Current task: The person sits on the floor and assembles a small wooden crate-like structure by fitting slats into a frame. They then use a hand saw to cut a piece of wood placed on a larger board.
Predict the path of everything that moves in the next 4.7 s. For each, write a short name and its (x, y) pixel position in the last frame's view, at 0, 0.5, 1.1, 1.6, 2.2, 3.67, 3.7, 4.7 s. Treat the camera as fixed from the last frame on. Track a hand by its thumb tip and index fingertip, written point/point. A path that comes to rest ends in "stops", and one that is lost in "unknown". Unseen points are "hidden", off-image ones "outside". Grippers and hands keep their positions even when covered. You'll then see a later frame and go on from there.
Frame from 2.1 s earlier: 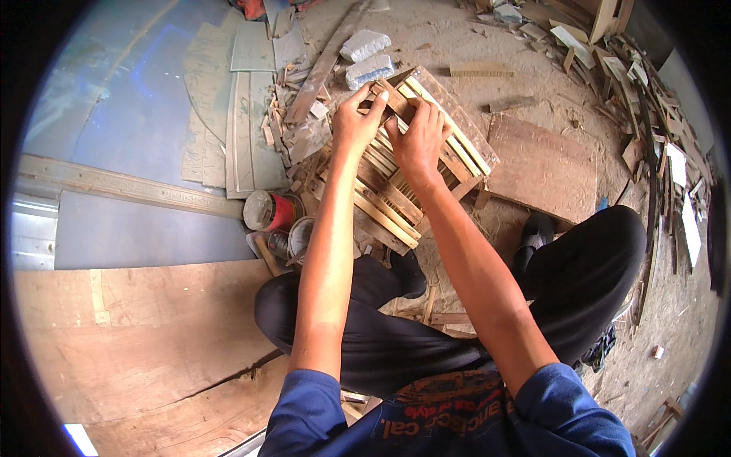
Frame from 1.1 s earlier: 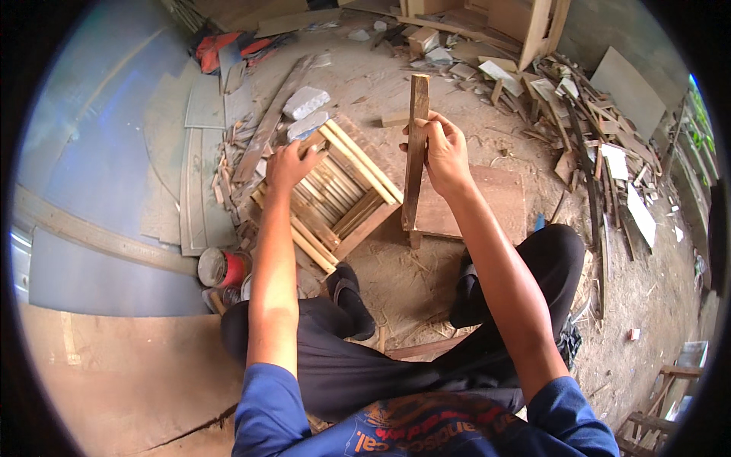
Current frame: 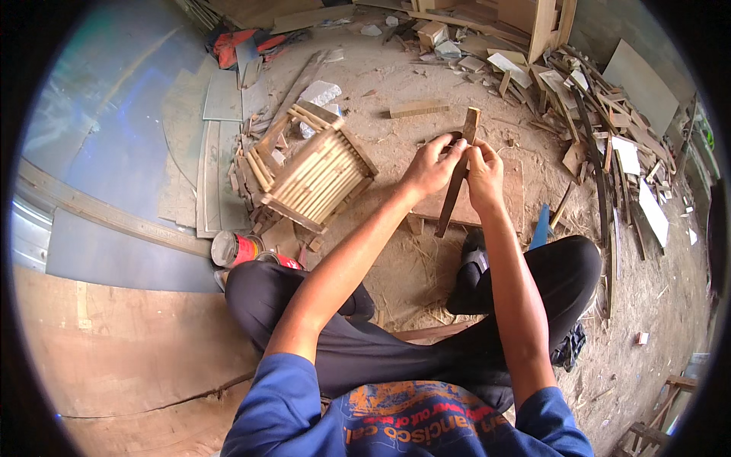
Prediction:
dark wooden strip: (458, 174) (492, 175) (518, 184) (520, 189) (472, 194) (484, 187) stops
claw hammer with wooden handle: (562, 206) (562, 206) (562, 206) (562, 206) (562, 206) (562, 206) (562, 206) (502, 116)
left hand: (462, 143)/(463, 144) (493, 145)/(500, 140) (521, 169)/(523, 143) (526, 175)/(528, 154) (481, 173)/(474, 158) (334, 106)/(305, 104) (316, 109)/(283, 111) (264, 177)/(271, 182)
right hand: (466, 145)/(461, 141) (500, 149)/(494, 140) (528, 156)/(519, 145) (533, 163)/(522, 152) (520, 189)/(514, 188) (555, 228)/(553, 221) (545, 225)/(544, 220) (486, 135)/(485, 135)

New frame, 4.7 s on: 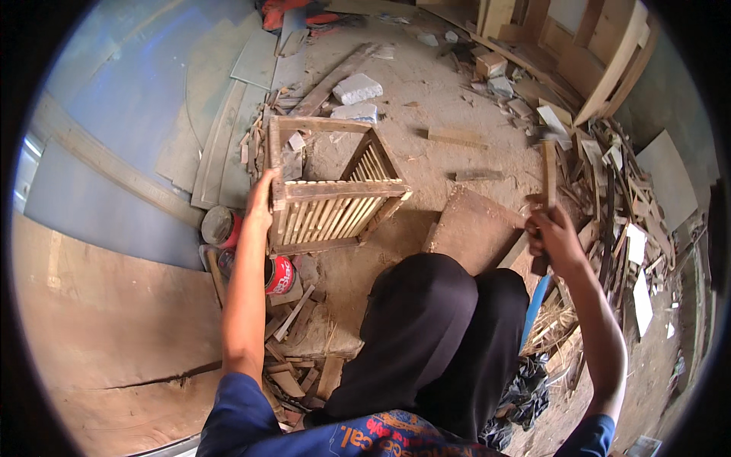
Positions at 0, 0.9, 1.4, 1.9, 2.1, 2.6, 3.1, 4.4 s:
slatted wooden crate frame: (331, 185) (312, 175) (313, 171) (339, 168) (308, 180) (321, 177) (315, 180) (319, 184)
claw hammer with wooden handle: (548, 189) (409, 121) (429, 123) (443, 129) (408, 118) (426, 132) (465, 195) (450, 173)
left hand: (276, 168)/(281, 175) (284, 171)/(285, 177) (291, 168)/(290, 174) (289, 169)/(293, 177) (279, 175)/(284, 182) (287, 170)/(291, 176) stops
right hand: (532, 208)/(528, 205) (402, 127)/(399, 140) (411, 137)/(415, 149) (405, 145)/(414, 148) (399, 125)/(400, 138) (416, 137)/(418, 149) (452, 217)/(450, 228) (446, 192)/(442, 209)

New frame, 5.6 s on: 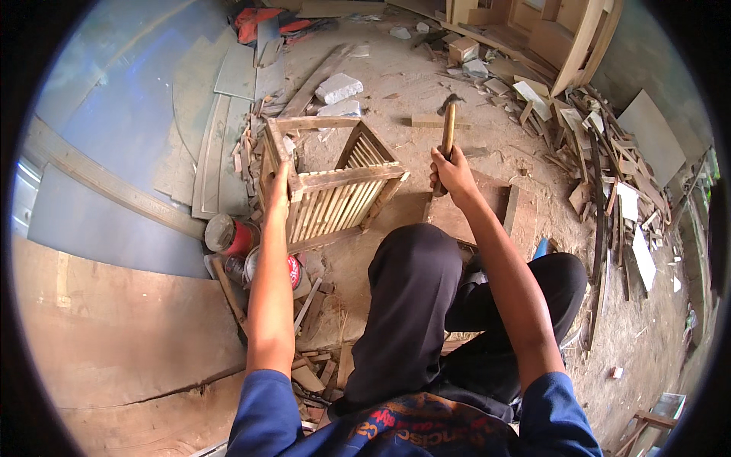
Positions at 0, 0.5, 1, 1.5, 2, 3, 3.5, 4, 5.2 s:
slatted wooden crate frame: (331, 181) (355, 164) (364, 144) (368, 157) stops
dark wooden strip: (516, 215) (516, 215) (516, 215) (516, 215) (493, 229) (493, 210) stops
claw hammer with wooden handle: (448, 135) (484, 158) (544, 181) (620, 218) (537, 322) (543, 257) (530, 251) (530, 251) (538, 223)
left hand: (282, 162)/(285, 168) (361, 125)/(330, 136) (395, 136)/(383, 135) (529, 176)/(521, 160) (504, 205)/(479, 194) (507, 219)/(517, 204) (508, 223)/(518, 205) (510, 221)/(519, 204) (509, 214)/(518, 202)
right hand: (431, 152)/(436, 158) (475, 165)/(476, 176) (524, 191)/(522, 201) (600, 223)/(589, 234) (515, 330)/(514, 337) (516, 281)/(524, 279) (505, 279)/(514, 277) (505, 281)/(516, 277) (534, 273)/(540, 271)

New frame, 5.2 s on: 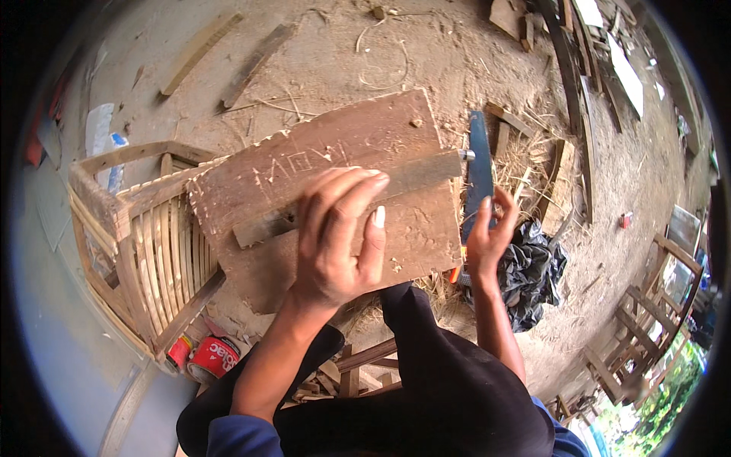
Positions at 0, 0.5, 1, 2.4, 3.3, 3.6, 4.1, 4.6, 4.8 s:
dark wooden strip: (352, 194) (357, 194) (359, 209) (353, 208) (354, 224) (352, 226) (352, 222) (356, 220) (358, 217)
hand saw with orange handle: (480, 189) (480, 189) (480, 189) (480, 189) (480, 189) (480, 189) (480, 189) (480, 189) (484, 206)
left hand: (376, 208)/(381, 174) (337, 217)/(327, 187) (335, 228)/(330, 205) (329, 228)/(319, 200) (317, 253)/(325, 238) (315, 253)/(328, 243) (323, 242)/(330, 235) (393, 235)/(392, 201) (404, 231)/(396, 194)
right hand: (485, 200)/(495, 189) (447, 180)/(456, 151) (455, 216)/(468, 194) (443, 217)/(463, 181) (438, 246)/(478, 206) (438, 246)/(461, 208) (445, 237)/(462, 205) (482, 226)/(488, 213) (461, 267)/(481, 250)

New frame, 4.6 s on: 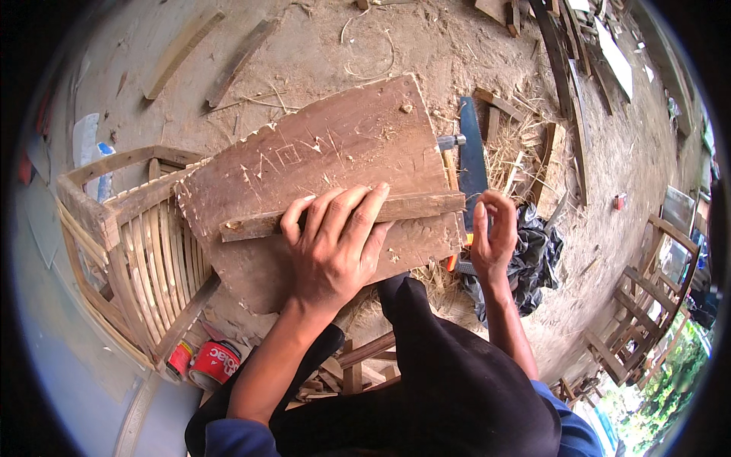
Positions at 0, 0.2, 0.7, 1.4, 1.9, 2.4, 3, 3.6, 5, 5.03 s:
dark wooden strip: (346, 214) (349, 212) (359, 199) (370, 168) (368, 179) (383, 167) (387, 172) (389, 175) stops
hand saw with orange handle: (474, 183) (479, 194) (512, 249) hidden (532, 447) (566, 428) (565, 432) (578, 443) outside outside
left hand: (385, 227)/(381, 192) (396, 222)/(385, 184) (411, 202)/(399, 174) (417, 166)/(398, 142) (417, 174)/(403, 153) (425, 163)/(424, 147) (422, 168)/(429, 156) (419, 174)/(436, 159) (434, 172)/(418, 151) (435, 171)/(418, 149)
right hand: (475, 211)/(481, 198) (456, 254)/(475, 235) (507, 264)/(509, 253) (553, 448)/(589, 431) (484, 367)/(502, 347) (500, 359)/(521, 337) (483, 356)/(509, 334) (485, 361)/(515, 338) (496, 372)/(521, 349) (497, 379)/(522, 357)

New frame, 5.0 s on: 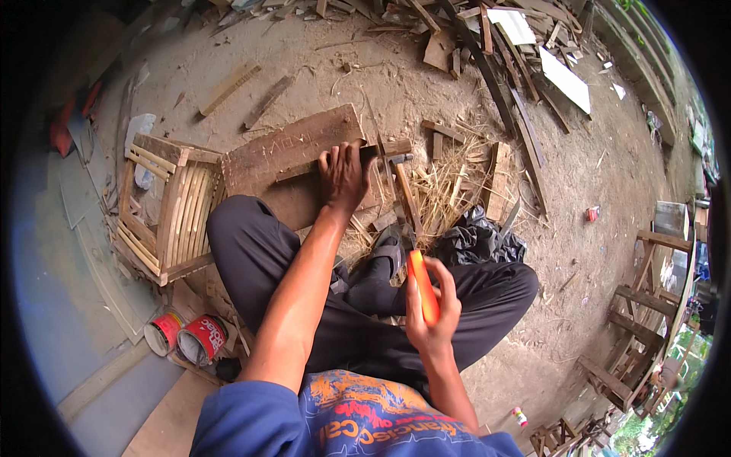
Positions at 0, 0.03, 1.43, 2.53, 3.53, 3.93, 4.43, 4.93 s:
dark wooden strip: (344, 160) (344, 161) (343, 142) (341, 156) (344, 156) (342, 152) (341, 150) (338, 157)
hand saw with orange handle: (403, 221) (406, 229) (443, 223) (398, 216) (406, 236) (411, 232) (412, 227) (446, 231)
left hand: (371, 157)/(361, 145) (372, 157)/(361, 144) (371, 139)/(362, 126) (369, 153)/(361, 143) (376, 150)/(361, 141) (371, 145)/(356, 137) (371, 145)/(358, 135) (367, 156)/(356, 144)
right hand: (413, 282)/(430, 259) (415, 291)/(433, 268) (447, 288)/(463, 270) (409, 272)/(426, 249) (424, 297)/(440, 273) (430, 292)/(446, 265) (425, 276)/(445, 250) (438, 292)/(458, 265)

